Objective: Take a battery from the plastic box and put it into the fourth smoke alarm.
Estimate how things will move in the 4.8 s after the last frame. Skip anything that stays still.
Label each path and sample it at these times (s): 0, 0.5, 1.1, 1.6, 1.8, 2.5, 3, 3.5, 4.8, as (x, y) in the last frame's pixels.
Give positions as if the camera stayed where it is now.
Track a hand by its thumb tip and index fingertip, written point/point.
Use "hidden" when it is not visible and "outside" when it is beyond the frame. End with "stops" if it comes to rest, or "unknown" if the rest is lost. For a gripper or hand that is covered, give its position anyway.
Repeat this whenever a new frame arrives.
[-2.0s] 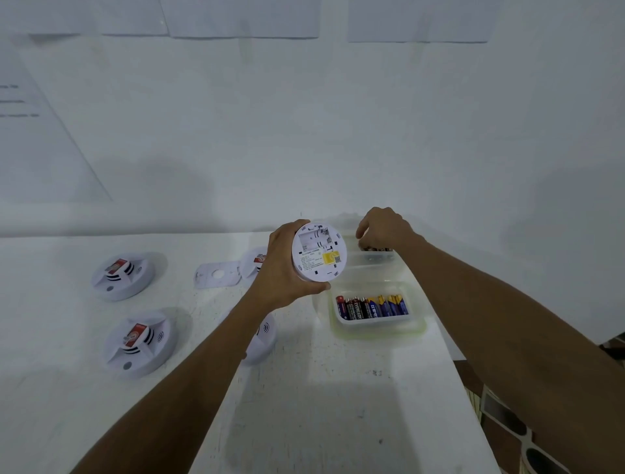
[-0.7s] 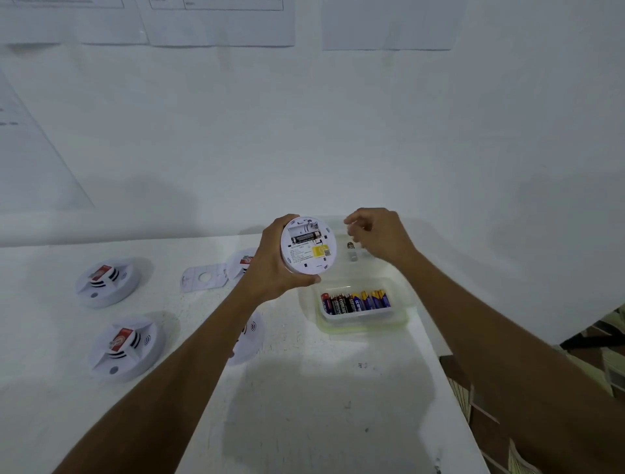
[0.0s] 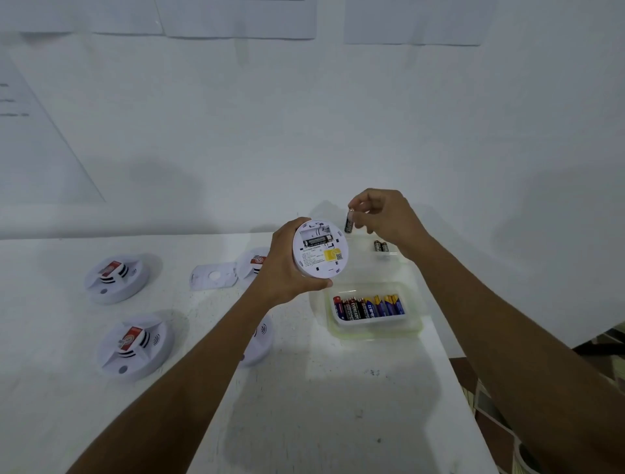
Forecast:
white round smoke alarm: (320, 249) (319, 272) (229, 278) (139, 278) (127, 277) (164, 274) (190, 276) (180, 285) (188, 281)
white plastic battery cover: (214, 276) (214, 276) (209, 274) (205, 272) (194, 277) (176, 270) (178, 278) (178, 283) hidden
black AA battery: (317, 240) (314, 262) (227, 269) (138, 268) (124, 267) hidden hidden hidden hidden
black AA battery: (349, 222) (312, 256) (218, 261) (135, 260) (120, 259) hidden hidden hidden hidden
left hand: (335, 284)/(312, 223) (341, 296)/(324, 252) (241, 310)/(228, 250) (150, 311)/(142, 253) (142, 309)/(126, 248) (185, 310)/(168, 253) (207, 310)/(195, 252) (204, 315)/(192, 257) (176, 290)/(171, 250)
right hand: (352, 215)/(352, 210) (315, 256)/(317, 252) (219, 257)/(230, 231) (206, 285)/(198, 264) (199, 289)/(193, 272) (188, 256)/(185, 246) (160, 283)/(184, 249) (163, 277)/(194, 253) (193, 301)/(205, 265)

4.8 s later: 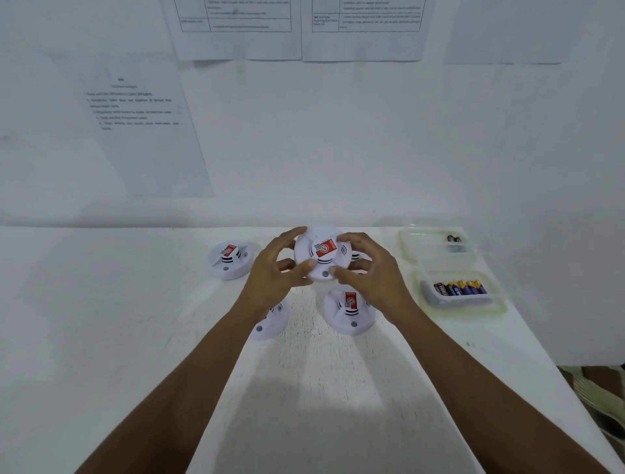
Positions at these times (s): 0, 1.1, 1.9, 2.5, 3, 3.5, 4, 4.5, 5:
white round smoke alarm: (323, 253) (320, 265) (327, 269) (330, 267) (330, 258) (323, 246) (321, 241) (315, 243) (309, 242)
left hand: (315, 260)/(304, 229) (311, 269)/(307, 241) (316, 270)/(313, 243) (319, 270)/(315, 245) (320, 264)/(317, 238) (316, 257)/(310, 231) (313, 254)/(308, 228) (308, 255)/(303, 231) (305, 255)/(300, 231)
right hand: (330, 269)/(338, 241) (325, 278)/(334, 242) (341, 269)/(340, 247) (343, 270)/(342, 247) (342, 262)/(340, 241) (334, 254)/(334, 233) (331, 253)/(332, 231) (324, 254)/(326, 233) (321, 253)/(323, 233)

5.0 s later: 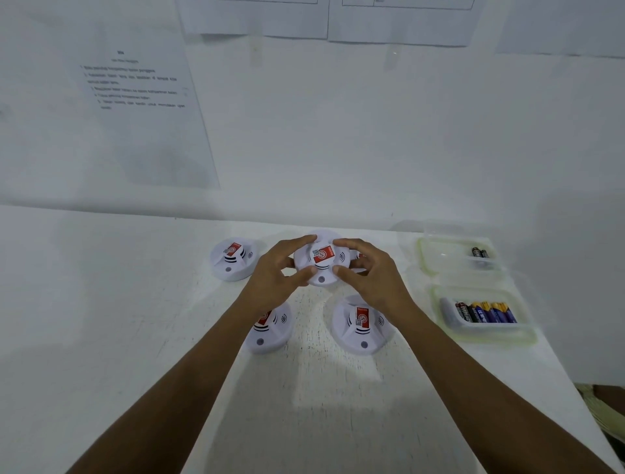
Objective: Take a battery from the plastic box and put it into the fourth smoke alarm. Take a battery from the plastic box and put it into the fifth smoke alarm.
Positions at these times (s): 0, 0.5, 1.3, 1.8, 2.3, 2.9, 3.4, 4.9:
white round smoke alarm: (322, 258) (305, 262) (291, 258) stops
white round smoke alarm: hidden (361, 263) (368, 265) (372, 246) (374, 252) (372, 262) (362, 254) (326, 253)
white plastic battery cover: hidden hidden hidden (368, 252) (373, 250) (371, 260) (364, 253) (385, 260)
left hand: (315, 265)/(311, 237) (300, 262)/(300, 242) (360, 279)/(357, 260) (359, 250)/(347, 227) (368, 281)/(354, 225) (378, 298)/(368, 235) (372, 288)/(361, 228) (337, 288)/(322, 229)
right hand: (334, 263)/(337, 241) (351, 263)/(347, 247) (380, 274)/(379, 256) (384, 257)/(397, 228) (390, 257)/(401, 246) (388, 266)/(393, 241) (354, 263)/(374, 230) (402, 245)/(385, 248)

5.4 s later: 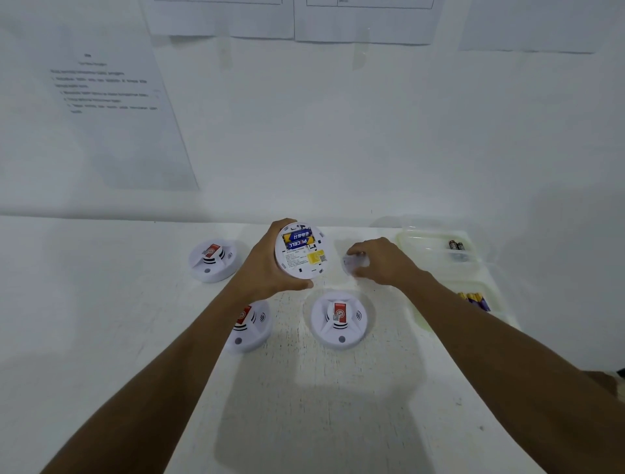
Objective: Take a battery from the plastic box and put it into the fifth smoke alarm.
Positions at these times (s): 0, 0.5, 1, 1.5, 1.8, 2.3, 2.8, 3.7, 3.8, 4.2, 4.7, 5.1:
white round smoke alarm: (302, 250) (342, 257) (347, 260) (358, 260) (388, 261) (431, 272) (438, 271) (435, 265) (437, 262) (439, 263) (430, 252) (424, 243)
blue and yellow AA battery: (297, 235) (344, 237) (351, 239) (363, 238) (444, 250) (481, 298) hidden hidden hidden hidden hidden hidden
blue and yellow AA battery: (299, 242) (334, 248) (342, 249) (351, 249) (383, 251) (424, 262) (432, 261) (435, 254) (455, 249) (479, 297) (470, 300) (470, 300)
left hand: (315, 283)/(302, 228) (358, 291)/(348, 228) (372, 287)/(352, 234) (377, 291)/(359, 231) (400, 300)/(386, 232) (439, 311)/(430, 245) (445, 307)/(447, 247) (457, 296)/(444, 245) (454, 297)/(439, 237) (452, 301)/(434, 235) (440, 291)/(423, 225) (435, 278)/(417, 218)
right hand: (353, 274)/(351, 256) (330, 240)/(339, 207) (333, 240)/(354, 206) (354, 244)/(351, 235) (437, 241)/(432, 235) (470, 284)/(474, 287) (453, 263)/(447, 263) (451, 244)/(456, 242) (469, 242)/(474, 236) (469, 287)/(474, 285) (476, 233)/(470, 233) (462, 240)/(445, 235)

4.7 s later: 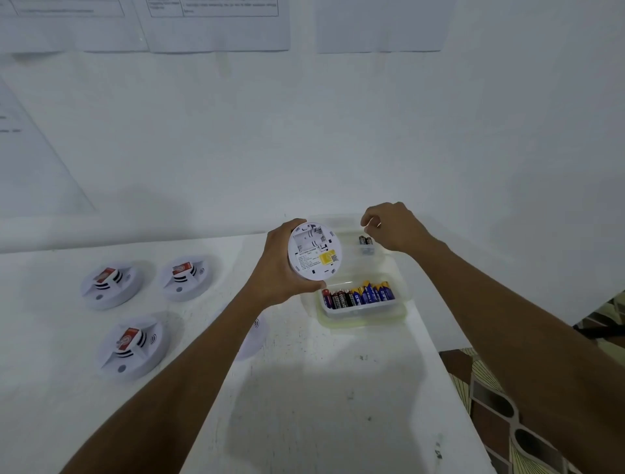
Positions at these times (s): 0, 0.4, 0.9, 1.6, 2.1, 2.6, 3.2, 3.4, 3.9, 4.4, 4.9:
white round smoke alarm: (314, 250) (311, 242) (295, 243) (282, 246) (289, 248) (279, 246) (272, 242) (269, 242) (275, 247) (252, 260) (223, 268)
black AA battery: (369, 240) (369, 240) (354, 240) (332, 239) (295, 236) (277, 240) (268, 234) (265, 234) (270, 240) (244, 255) (217, 262)
black AA battery: (362, 240) (362, 240) (362, 240) (362, 240) hidden hidden (317, 242) (319, 241) (287, 225) (244, 244) (216, 254)
left hand: (326, 288)/(307, 225) (323, 276)/(305, 218) (307, 274)/(289, 220) (296, 276)/(277, 223) (306, 279)/(288, 224) (299, 276)/(279, 221) (288, 272)/(270, 219) (285, 271)/(267, 218) (291, 276)/(275, 225) (268, 288)/(246, 236) (236, 300)/(220, 241)
right hand: (369, 226)/(366, 227) (366, 234)/(351, 231) (361, 237)/(356, 228) (331, 243)/(332, 237) (302, 225)/(311, 227) (290, 245)/(289, 239) (314, 244)/(318, 236) (316, 245)/(317, 243) (291, 219)/(292, 213) (234, 247)/(251, 210) (210, 248)/(231, 219)

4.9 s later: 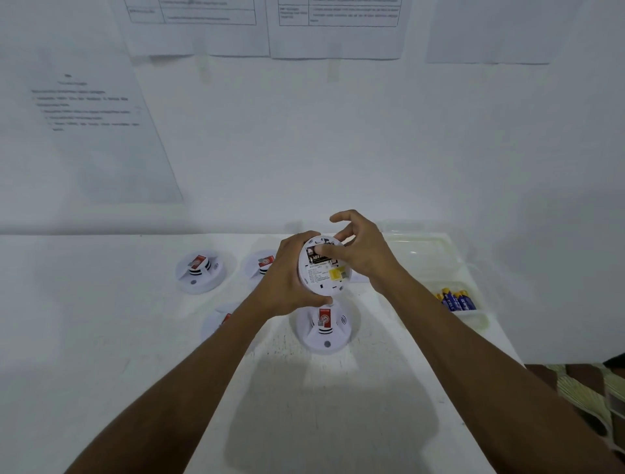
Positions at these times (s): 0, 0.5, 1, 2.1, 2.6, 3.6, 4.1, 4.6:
white round smoke alarm: (324, 265) (297, 258) (295, 258) (320, 268) (327, 267) (335, 289) stops
white plastic battery cover: (357, 277) (342, 266) (353, 263) (327, 264) hidden hidden hidden hidden
black AA battery: (320, 259) (294, 251) (293, 251) hidden hidden hidden hidden hidden
black AA battery: (316, 251) (290, 242) (288, 242) hidden hidden hidden hidden hidden
left hand: (336, 296)/(322, 239) (303, 293)/(295, 238) (304, 293)/(293, 237) (346, 295)/(327, 242) (347, 294)/(319, 240) (328, 290)/(315, 258) (329, 300)/(327, 268) (326, 302)/(323, 269)
right hand: (313, 245)/(329, 219) (342, 278)/(333, 257) (353, 244)/(345, 228) (312, 260)/(327, 243) (331, 254)/(330, 248) (335, 308)/(352, 271) (342, 310)/(355, 268) (341, 310)/(352, 268)

